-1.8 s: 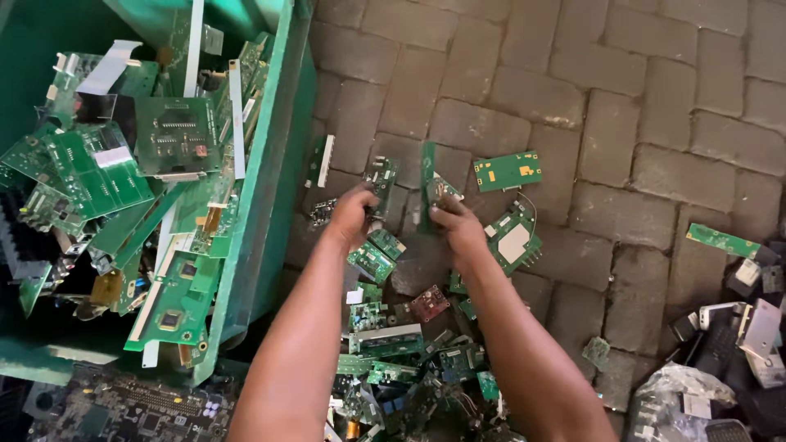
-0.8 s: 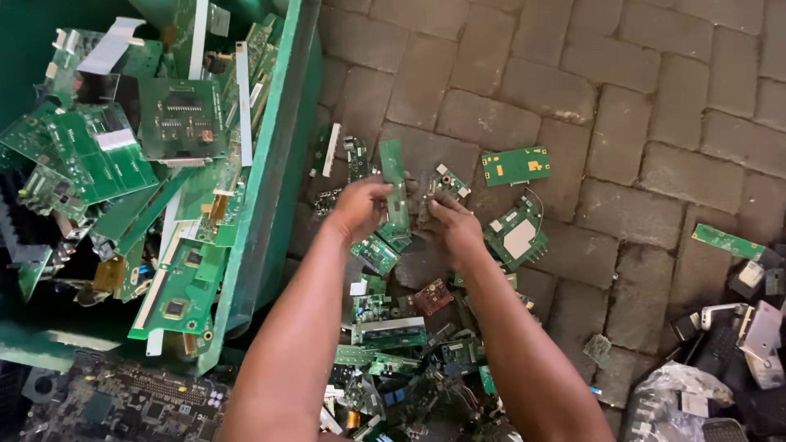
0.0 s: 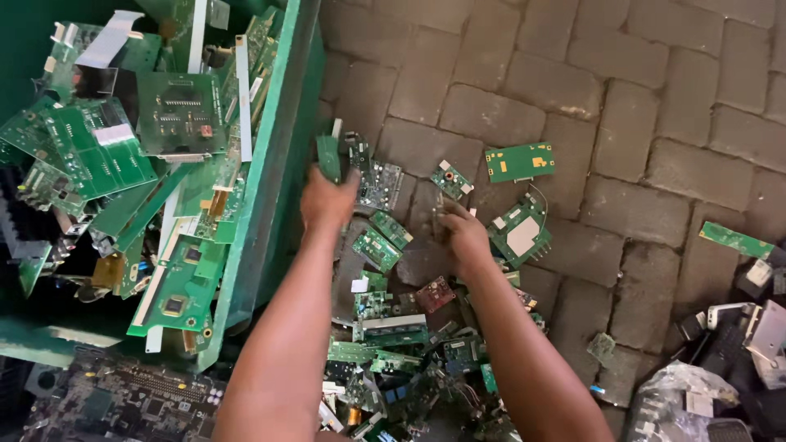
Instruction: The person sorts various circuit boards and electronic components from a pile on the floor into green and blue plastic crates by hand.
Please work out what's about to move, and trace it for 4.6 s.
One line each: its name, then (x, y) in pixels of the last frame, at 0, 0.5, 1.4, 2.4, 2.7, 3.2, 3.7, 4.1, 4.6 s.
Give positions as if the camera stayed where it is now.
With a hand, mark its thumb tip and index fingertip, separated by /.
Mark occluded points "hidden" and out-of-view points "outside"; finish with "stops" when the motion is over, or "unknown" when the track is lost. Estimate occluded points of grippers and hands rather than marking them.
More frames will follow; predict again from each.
long narrow green circuit board: (329, 165) (347, 172) (355, 157) (337, 141) (408, 167) (382, 217) (348, 188) (326, 148) (256, 166)
green board with white edge connector: (332, 133) (332, 133) (345, 140) (405, 133) (466, 184) (482, 259) (404, 228) (358, 176) (252, 212)
small board with white ribbon cable: (441, 219) (451, 240) (459, 252) (464, 251) (476, 265) stops
small bright green circuit board: (376, 249) (376, 249) (376, 249) (376, 249) (376, 249) (376, 249) (370, 242) (366, 237) (410, 226)
left hand: (357, 175)/(329, 174) (349, 205)/(337, 173) (359, 184)/(348, 162) (380, 159)/(367, 148) (433, 206)/(428, 186) (375, 251)/(362, 218) (350, 216)/(348, 213) (370, 148)/(352, 140) (262, 156)/(275, 126)
right hand: (433, 217)/(437, 202) (435, 242)/(442, 228) (452, 261)/(457, 245) (462, 239)/(468, 229) (453, 168)/(452, 167) (482, 239)/(478, 236) (392, 229)/(410, 213) (384, 253)/(387, 227) (408, 210)/(419, 198)

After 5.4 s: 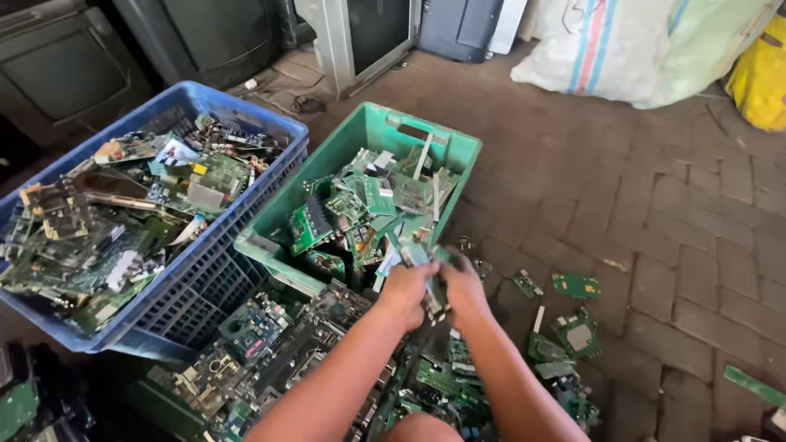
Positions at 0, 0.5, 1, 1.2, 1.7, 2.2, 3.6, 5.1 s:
green rectangular board with gold pads: (576, 286) (576, 286) (576, 286) (576, 286) (576, 286) (578, 290) (558, 245) (615, 209)
green board with silver shield and wire: (577, 335) (577, 335) (577, 335) (577, 335) (584, 326) (508, 287) (529, 241) (536, 242)
left hand: (462, 259)/(434, 267) (394, 171)/(339, 188) (518, 232)/(499, 212) (576, 280)/(561, 258) (539, 314)/(527, 301) (510, 284)/(499, 278) (531, 263)/(530, 238) (519, 208)/(512, 230)
right hand: (440, 258)/(449, 245) (418, 167)/(438, 177) (570, 330)/(575, 336) (616, 362)/(626, 376) (589, 337)/(615, 332) (588, 300)/(587, 287) (567, 260)/(567, 253) (596, 218)/(638, 216)

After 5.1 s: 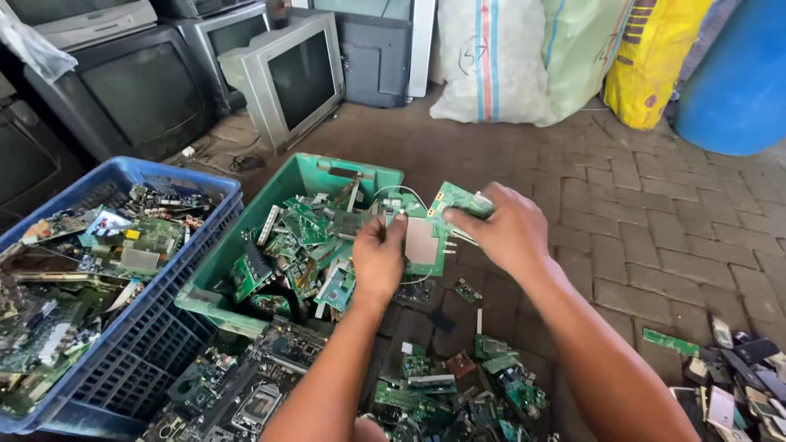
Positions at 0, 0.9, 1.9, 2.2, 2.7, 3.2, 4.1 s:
green rectangular board with gold pads: (463, 204) (444, 233) (276, 242) (208, 256) (134, 197) hidden hidden
green board with silver shield and wire: (420, 243) (404, 262) (269, 261) (208, 277) (129, 204) hidden hidden
heap of small circuit board scraps: (457, 399) (457, 399) hidden hidden hidden hidden (454, 420)
left hand: (400, 218)/(401, 237) (392, 230)/(387, 242) (295, 261)/(280, 259) (247, 273)/(230, 282) (156, 211)/(139, 214) (104, 208)/(64, 199) (406, 248)/(411, 242)
right hand: (450, 214)/(482, 206) (431, 243)/(460, 242) (303, 252)/(319, 243) (245, 257)/(266, 250) (312, 277)/(316, 271) (398, 270)/(397, 268) (427, 435)/(401, 409)

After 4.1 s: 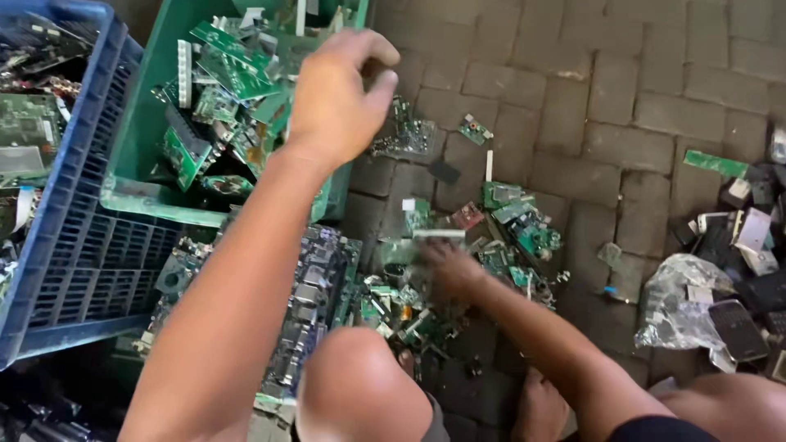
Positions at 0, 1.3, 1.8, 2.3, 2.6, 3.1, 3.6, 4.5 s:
heap of small circuit board scraps: (461, 264) (470, 250) (475, 253) (479, 249) (482, 245) (482, 247) (481, 243) (481, 239)
left hand: (384, 75)/(392, 63) (401, 106)/(399, 88) (398, 114)/(398, 94) (409, 113)/(411, 93) (404, 113)/(404, 93) (413, 117)/(413, 96) (415, 118)/(415, 96) (414, 123)/(411, 102)
right hand: (434, 285)/(404, 264) (424, 258)/(413, 241) (398, 308)/(376, 291) (379, 334)/(362, 312) (417, 263)/(410, 258) (381, 324)/(364, 298) (386, 286)/(375, 262) (412, 230)/(407, 221)

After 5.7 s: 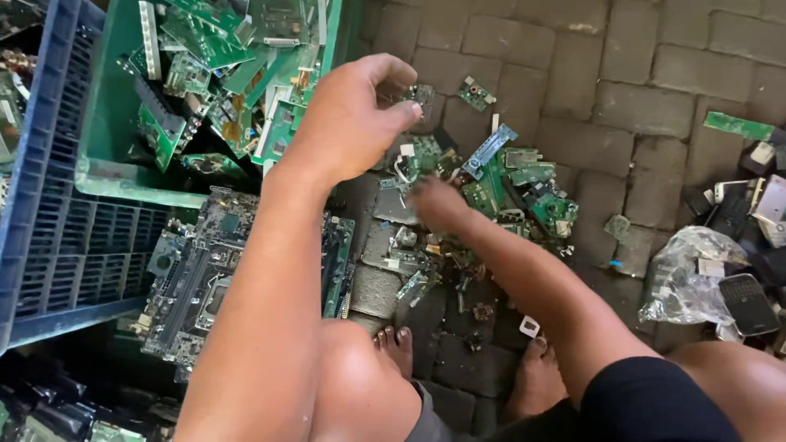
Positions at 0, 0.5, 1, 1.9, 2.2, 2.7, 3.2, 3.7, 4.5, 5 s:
heap of small circuit board scraps: (484, 211) (480, 205) (475, 203) (475, 203) (475, 202) (476, 201) (481, 198) (479, 190) (471, 182) (471, 166)
left hand: (416, 108)/(416, 83) (416, 126)/(413, 107) (399, 132)/(403, 110) (395, 135)/(400, 117) (400, 137)/(403, 121) (400, 143)/(399, 122) (406, 143)/(405, 123) (405, 147)/(406, 127) (411, 149)/(410, 132) (402, 148)/(403, 131)
right hand: (420, 210)/(410, 209) (421, 169)/(425, 151) (430, 199)/(426, 147) (416, 229)/(407, 214) (413, 210)/(405, 193) (433, 178)/(452, 148) (427, 216)/(429, 196) (419, 247)/(395, 232) (442, 261)/(424, 242) (415, 172)/(409, 153)

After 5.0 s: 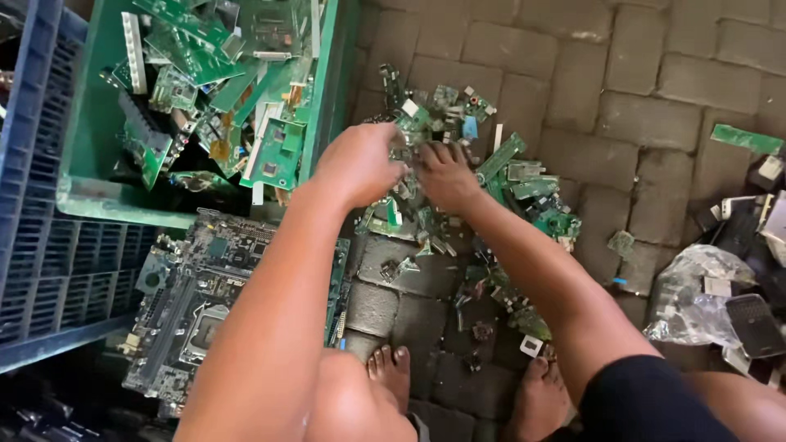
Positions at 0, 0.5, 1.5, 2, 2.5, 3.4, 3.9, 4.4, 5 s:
heap of small circuit board scraps: (473, 187) (472, 184) (472, 188) (470, 189) (469, 189) (473, 188) (469, 192) (473, 189) (464, 166)
left hand: (400, 169)/(402, 150) (401, 166)/(401, 151) (406, 165)/(403, 153) (400, 167)/(398, 155) (404, 169)/(396, 159) (396, 172)/(391, 170) (397, 174)/(390, 166) (390, 175)/(386, 166) (376, 154)/(373, 157)
right hand: (414, 186)/(409, 166) (399, 275)/(390, 263) (448, 287)/(455, 287) (426, 236)/(427, 232) (434, 266)/(440, 258) (433, 227)/(437, 214) (427, 232)/(423, 229) (424, 261)/(422, 250) (415, 182)/(419, 185)

